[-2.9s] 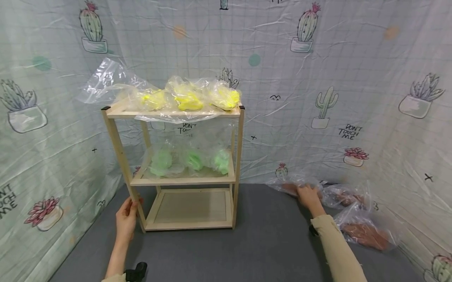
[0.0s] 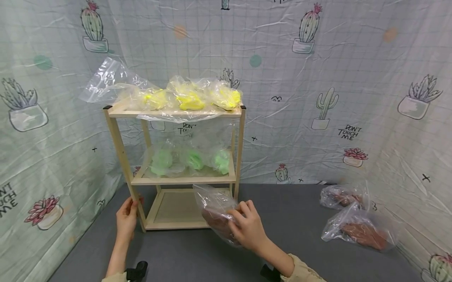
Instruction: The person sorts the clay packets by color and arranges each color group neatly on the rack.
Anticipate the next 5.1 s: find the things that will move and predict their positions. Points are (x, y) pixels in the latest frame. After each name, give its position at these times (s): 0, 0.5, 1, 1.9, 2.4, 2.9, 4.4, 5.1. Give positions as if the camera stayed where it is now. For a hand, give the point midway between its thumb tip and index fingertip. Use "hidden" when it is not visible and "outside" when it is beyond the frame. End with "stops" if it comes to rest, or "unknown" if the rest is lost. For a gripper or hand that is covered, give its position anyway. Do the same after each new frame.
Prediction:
brown clay in clear bag: (218, 220) (201, 215) (197, 213) (198, 217) (201, 217) (203, 212) (180, 205) (173, 205)
right hand: (226, 216) (206, 211) (202, 203) (203, 232) (209, 234) (203, 227) (174, 217) (171, 216)

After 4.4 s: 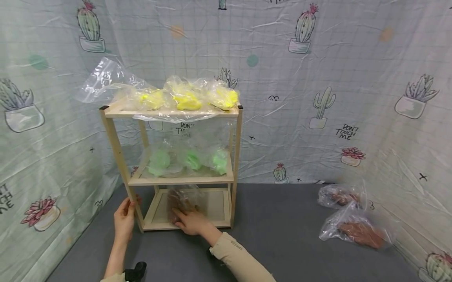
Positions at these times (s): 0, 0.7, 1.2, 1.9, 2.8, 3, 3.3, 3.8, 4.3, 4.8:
brown clay in clear bag: (359, 231) (359, 231) (359, 231) (359, 231) (360, 231) (358, 230) (356, 230) (353, 232) (345, 234) (322, 230)
right hand: (172, 217) (169, 216) (200, 223) (298, 222) (364, 235) (363, 236) (362, 236) (361, 240) (353, 242) (330, 236)

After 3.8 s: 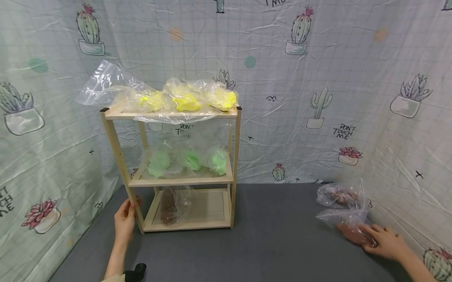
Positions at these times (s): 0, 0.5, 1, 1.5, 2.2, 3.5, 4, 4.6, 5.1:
brown clay in clear bag: (352, 230) (343, 232) (321, 228) (296, 227) (235, 230) (200, 197) (194, 200) (196, 202) (196, 203)
right hand: (360, 238) (352, 240) (329, 234) (306, 231) (246, 236) (196, 196) (192, 199) (191, 212) (192, 216)

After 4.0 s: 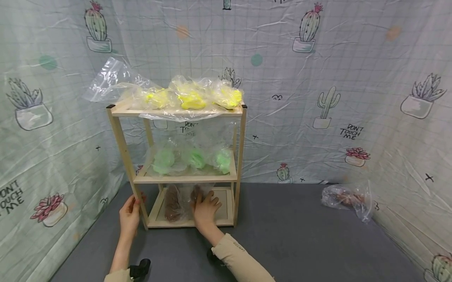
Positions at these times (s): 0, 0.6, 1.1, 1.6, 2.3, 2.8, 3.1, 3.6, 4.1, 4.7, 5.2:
right hand: (196, 197) (195, 209) (196, 214) (194, 213) (200, 217) (252, 222) (290, 216) (342, 205) (353, 197) (347, 201) (348, 207)

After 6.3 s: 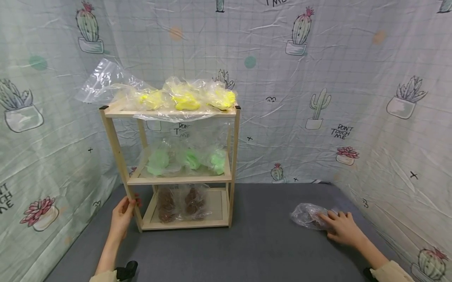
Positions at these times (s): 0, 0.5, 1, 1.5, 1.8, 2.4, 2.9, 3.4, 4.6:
brown clay in clear bag: (316, 218) (297, 221) (273, 222) (244, 223) (220, 222) (196, 200) (211, 193) (217, 194) (216, 198)
right hand: (322, 224) (303, 227) (278, 228) (250, 229) (228, 228) (199, 203) (204, 193) (206, 190) (206, 208)

